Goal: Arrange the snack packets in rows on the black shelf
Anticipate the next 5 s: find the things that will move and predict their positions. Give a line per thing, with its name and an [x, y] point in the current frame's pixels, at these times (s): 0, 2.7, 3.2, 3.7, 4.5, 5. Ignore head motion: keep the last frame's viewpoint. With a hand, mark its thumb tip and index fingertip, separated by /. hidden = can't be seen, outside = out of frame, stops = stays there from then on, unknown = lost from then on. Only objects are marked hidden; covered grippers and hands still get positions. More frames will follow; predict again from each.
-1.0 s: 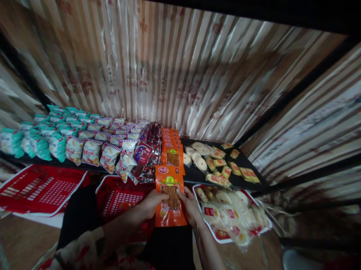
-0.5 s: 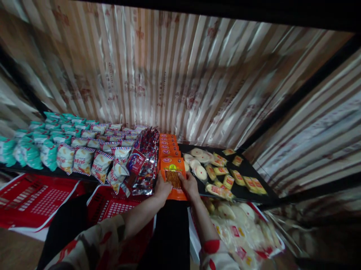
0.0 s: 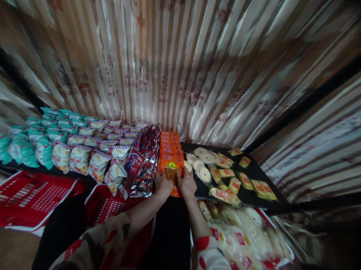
orange snack stick packet: [171, 175] [173, 162] stops
orange snack stick packet: hidden [116, 241] [108, 242] [163, 213] [172, 185] [172, 185]
right hand: [179, 172]/[183, 167] [120, 231]/[121, 225] [115, 237]/[120, 230] [172, 202]/[174, 200] [182, 176]/[182, 171] [182, 177]/[182, 172]

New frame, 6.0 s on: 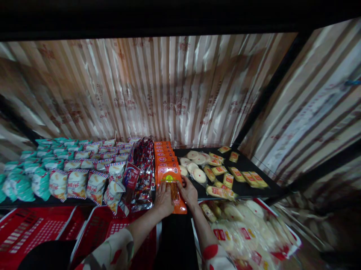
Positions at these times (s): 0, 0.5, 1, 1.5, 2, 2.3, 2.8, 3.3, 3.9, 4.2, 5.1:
orange snack stick packet: [171, 190] [172, 191] [170, 192] [171, 197] [168, 195] stops
round white pastry with red dot: [199, 175] [199, 175] [199, 175] [199, 175] [196, 171] [199, 172] [204, 174] [210, 176] stops
left hand: [172, 203]/[169, 185] [172, 202]/[169, 186] [173, 209]/[171, 195] [190, 212]/[188, 200] [185, 198]/[177, 185] [185, 193]/[176, 182] [184, 188]/[175, 178] [180, 183]/[171, 173] stops
right hand: [179, 182]/[180, 177] [179, 184]/[180, 178] [179, 183]/[180, 179] [185, 184]/[179, 182] [182, 176]/[180, 171] [185, 175]/[183, 169] [193, 169]/[189, 166] [172, 163]/[170, 160] [174, 152]/[172, 149] [172, 152]/[172, 150] [169, 153]/[170, 153]

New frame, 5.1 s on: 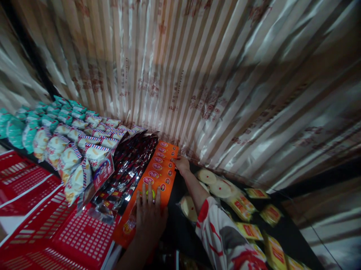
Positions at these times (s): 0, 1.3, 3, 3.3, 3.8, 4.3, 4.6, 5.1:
right hand: [172, 159]/[173, 160] [181, 167]/[179, 166] [172, 171]/[171, 172] [173, 171]/[174, 170] [172, 190]/[169, 183] stops

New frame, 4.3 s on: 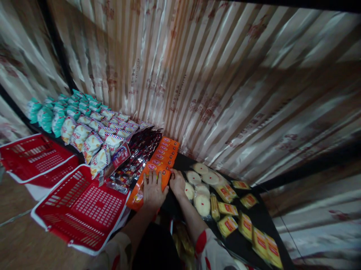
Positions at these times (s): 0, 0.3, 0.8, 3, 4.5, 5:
red basket of wrapped pastries: [183, 244] [183, 244] [183, 244] hidden outside outside
left hand: [167, 185]/[160, 172] [167, 187]/[161, 173] [167, 185]/[162, 173] outside outside outside

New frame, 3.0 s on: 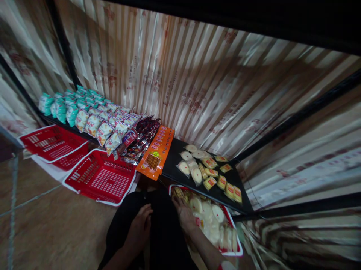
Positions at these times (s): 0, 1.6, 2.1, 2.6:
left hand: [148, 217]/[154, 211] outside [174, 230]/[168, 215] [181, 222]/[175, 207]

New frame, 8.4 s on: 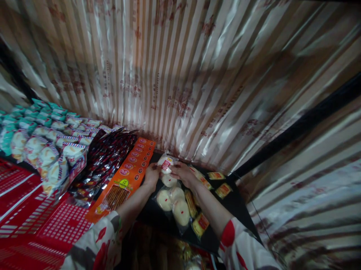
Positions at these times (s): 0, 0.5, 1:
left hand: [160, 165]/[161, 164] [161, 168]/[161, 162] [163, 180]/[165, 172]
right hand: [170, 165]/[171, 165] [168, 158]/[169, 155] unknown

